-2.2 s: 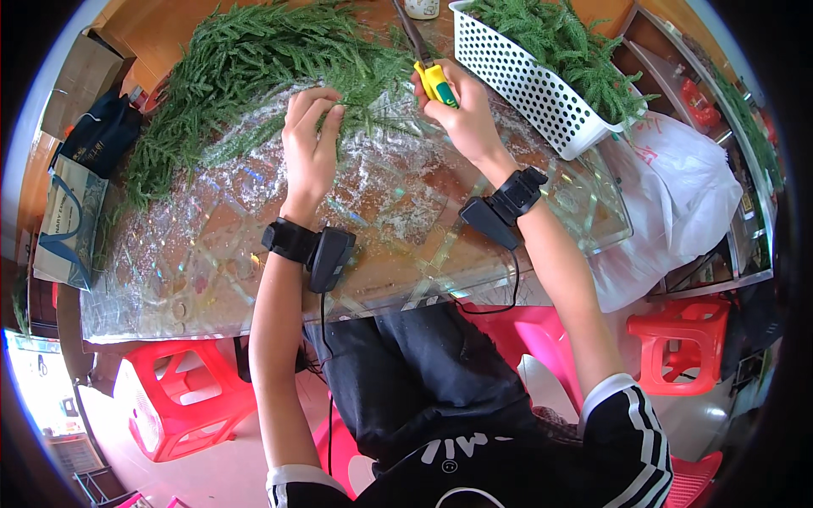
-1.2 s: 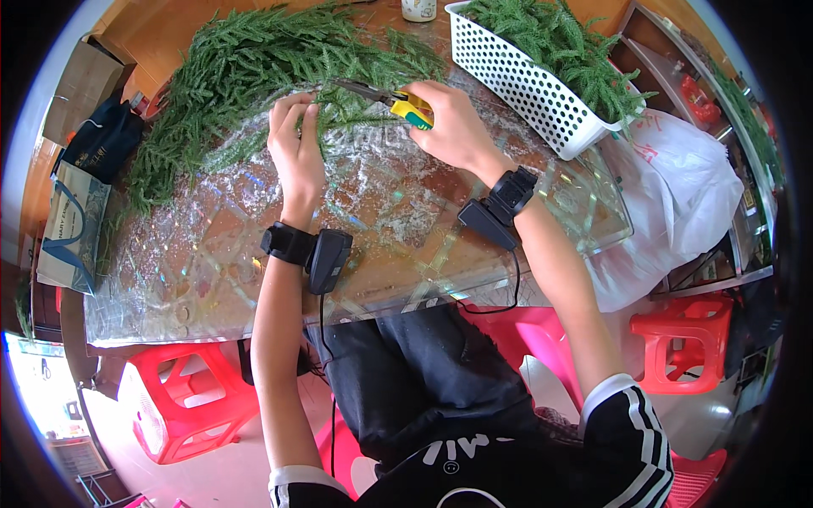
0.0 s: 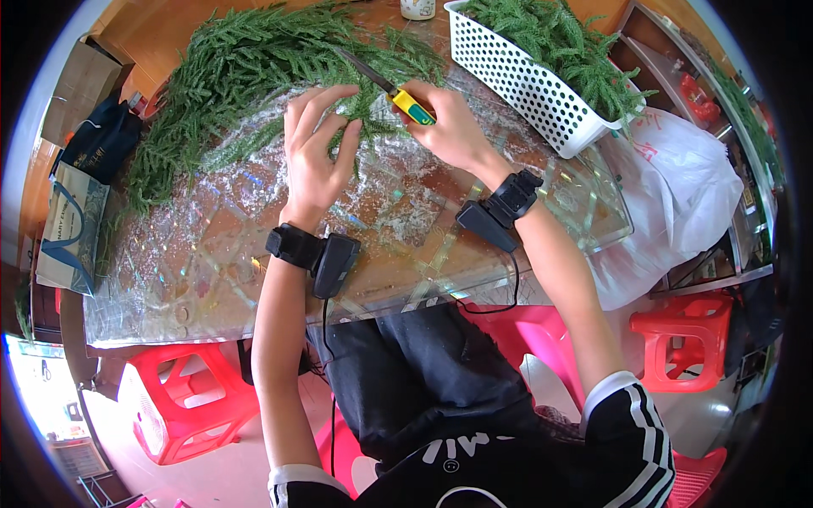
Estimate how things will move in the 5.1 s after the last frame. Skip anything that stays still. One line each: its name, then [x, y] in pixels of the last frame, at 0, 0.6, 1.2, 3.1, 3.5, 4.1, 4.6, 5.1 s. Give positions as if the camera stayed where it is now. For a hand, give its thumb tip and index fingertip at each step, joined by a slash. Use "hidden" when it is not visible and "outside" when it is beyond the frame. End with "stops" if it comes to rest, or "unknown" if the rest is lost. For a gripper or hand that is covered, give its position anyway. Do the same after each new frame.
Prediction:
yellow and green handled cutters: [403, 100] [403, 101] [397, 106] [391, 124] [393, 122] [415, 89] [440, 91] [443, 105]
green artificial pine sprig: [365, 108] [365, 109] [361, 99] [368, 125] [370, 123] [354, 101] [341, 93] [343, 94]
left hand: [355, 124]/[349, 123] [352, 125]/[347, 123] [343, 120]/[340, 114] [355, 124]/[353, 118] [357, 123]/[352, 119] [333, 111]/[330, 109] [300, 107]/[302, 108] [301, 106]/[303, 107]
right hand: [408, 125]/[403, 111] [406, 130]/[399, 109] [407, 132]/[396, 113] [409, 138]/[392, 118] [411, 138]/[393, 118] [417, 110]/[417, 79] [434, 103]/[459, 91] [439, 112]/[458, 108]

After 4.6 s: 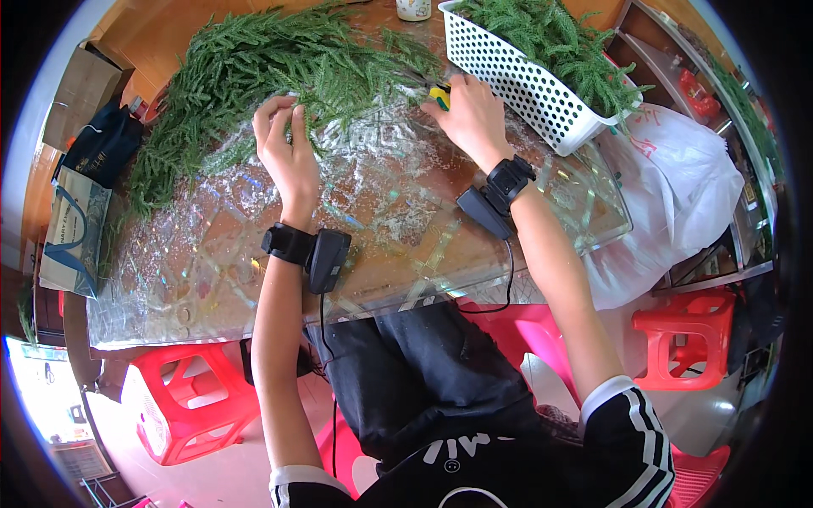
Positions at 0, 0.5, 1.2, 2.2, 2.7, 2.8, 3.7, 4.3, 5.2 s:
yellow and green handled cutters: [434, 91] [438, 105] [448, 102] [443, 136] stops
green artificial pine sprig: [337, 95] [339, 96] [335, 97] [307, 96] [303, 114] [318, 117] [386, 141] [579, 61] [570, 49]
left hand: [296, 110]/[298, 111] [297, 109]/[299, 110] [297, 110]/[299, 111] [275, 116]/[278, 106] [308, 101]/[319, 93] [324, 103]/[337, 97] [360, 117]/[379, 114] [299, 104]/[318, 99] [285, 102]/[327, 113]
right hand: [430, 103]/[455, 91] [435, 111]/[454, 108] [445, 106]/[466, 103] [356, 83]/[363, 63] [348, 87]/[324, 67] [370, 89]/[346, 77] [407, 125]/[429, 117] [613, 74]/[598, 51] [498, 35]/[484, 27]

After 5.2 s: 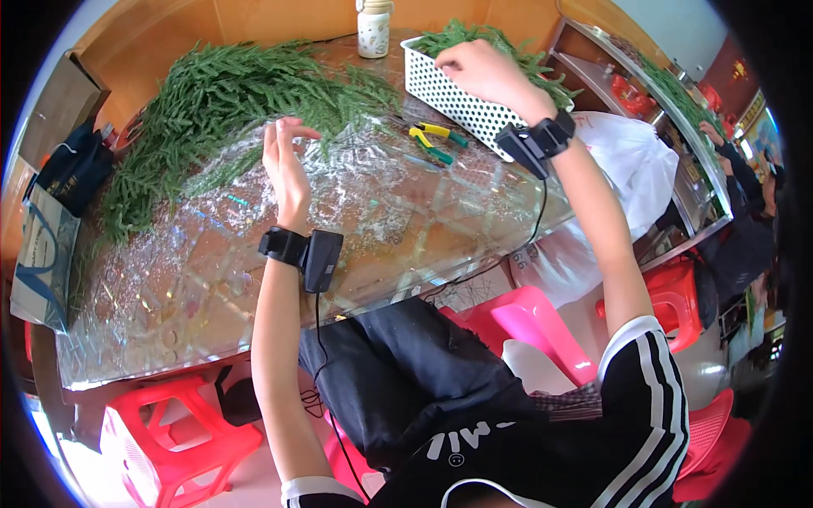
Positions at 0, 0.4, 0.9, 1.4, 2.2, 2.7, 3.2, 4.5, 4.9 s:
green artificial pine sprig: [360, 89] [360, 89] [332, 80] [357, 80] [339, 56] [332, 44] [335, 35] [283, 68] [269, 80]
left hand: [280, 122]/[313, 136] [273, 126]/[298, 131] [274, 127]/[300, 129] [279, 128]/[308, 137] [270, 128]/[302, 136] [269, 127]/[297, 131] [271, 127]/[295, 132] [283, 125]/[295, 126] [287, 125]/[284, 109]
right hand: [455, 67]/[443, 61] [356, 97]/[365, 98] [346, 102]/[353, 100] [371, 90]/[377, 89] [350, 63]/[355, 68] [348, 43]/[352, 51] [340, 38]/[344, 44] [280, 99]/[285, 99] [298, 87]/[300, 83]

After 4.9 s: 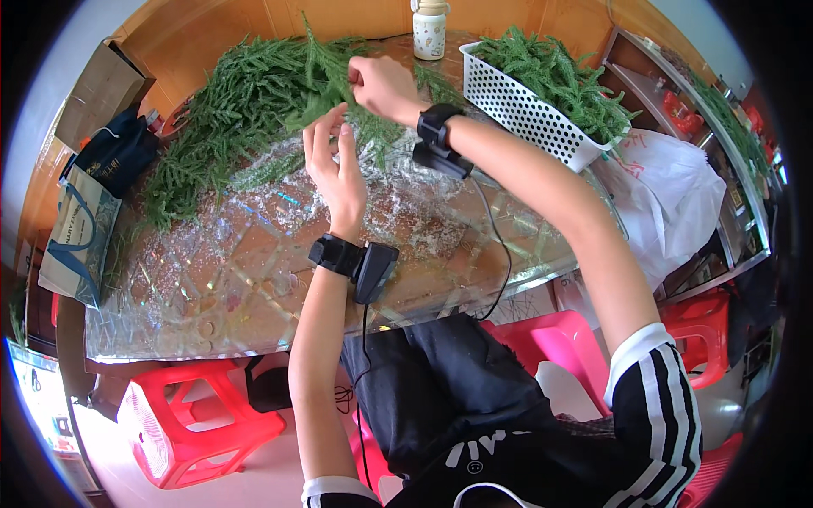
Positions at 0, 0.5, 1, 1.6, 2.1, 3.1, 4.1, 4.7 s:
green artificial pine sprig: [324, 76] [336, 65] [336, 65] [336, 65] hidden hidden hidden hidden
branched green artificial pine sprig: [377, 133] [374, 116] [412, 90] [406, 100] [371, 98] [430, 125] [454, 110] [458, 118]
left hand: [345, 126]/[342, 110] [326, 126]/[340, 120] [359, 118]/[394, 133] [363, 138]/[367, 144] [346, 127]/[350, 137] [356, 131]/[365, 130] [371, 131]/[379, 116] [384, 136]/[393, 121]
right hand: [356, 87]/[358, 82] [392, 91]/[387, 85] [411, 109]/[411, 104] [434, 112]/[422, 99] [444, 117]/[434, 111] [471, 111]/[462, 105] [487, 111]/[490, 93] [474, 117]/[467, 97]

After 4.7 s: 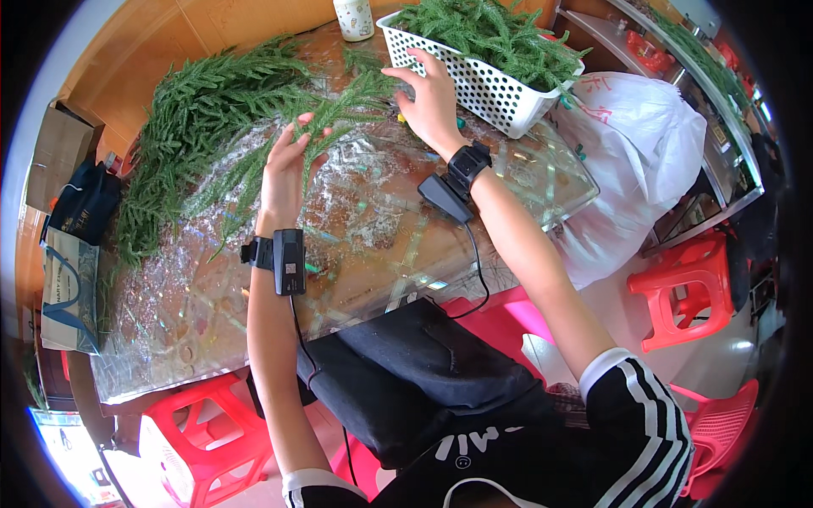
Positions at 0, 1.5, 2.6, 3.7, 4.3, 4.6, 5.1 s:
branched green artificial pine sprig: [340, 105] [289, 116] [318, 124] [319, 128] [321, 125] [320, 128] [321, 138]
left hand: [300, 136]/[310, 117] [231, 143]/[246, 144] [264, 141]/[270, 150] [265, 145]/[271, 142] [253, 144]/[264, 140] [260, 142]/[270, 137] [273, 138]/[273, 132]
right hand: [400, 91]/[387, 72] [400, 92]/[399, 83] [365, 105]/[364, 102] [372, 111]/[366, 97] [374, 103]/[368, 90] [374, 106]/[365, 91] [359, 126]/[349, 113]

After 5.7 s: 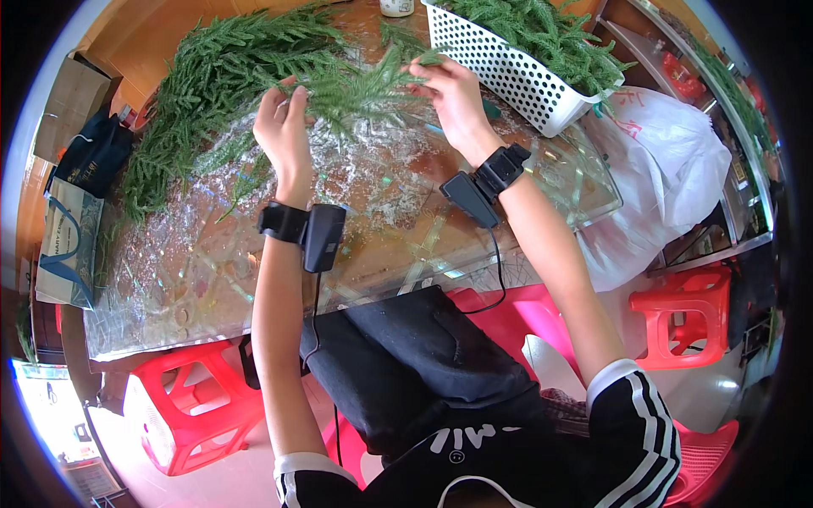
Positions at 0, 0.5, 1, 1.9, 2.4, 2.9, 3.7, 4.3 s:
branched green artificial pine sprig: [356, 93] [356, 78] [364, 78] [360, 137] [368, 128] [363, 126] [371, 107] [369, 108]
left hand: [301, 90]/[296, 79] [281, 83]/[303, 70] [274, 91]/[287, 92] [306, 81]/[326, 100] [354, 98]/[366, 107] [361, 107]/[366, 111] [362, 107]/[361, 89] [361, 105]/[358, 94]
right hand: [412, 72]/[408, 67] [441, 65]/[432, 57] [438, 60]/[441, 55] [399, 91]/[402, 87] [387, 94]/[394, 82] [380, 111]/[385, 94] [380, 95]/[390, 88] [384, 97]/[386, 89]

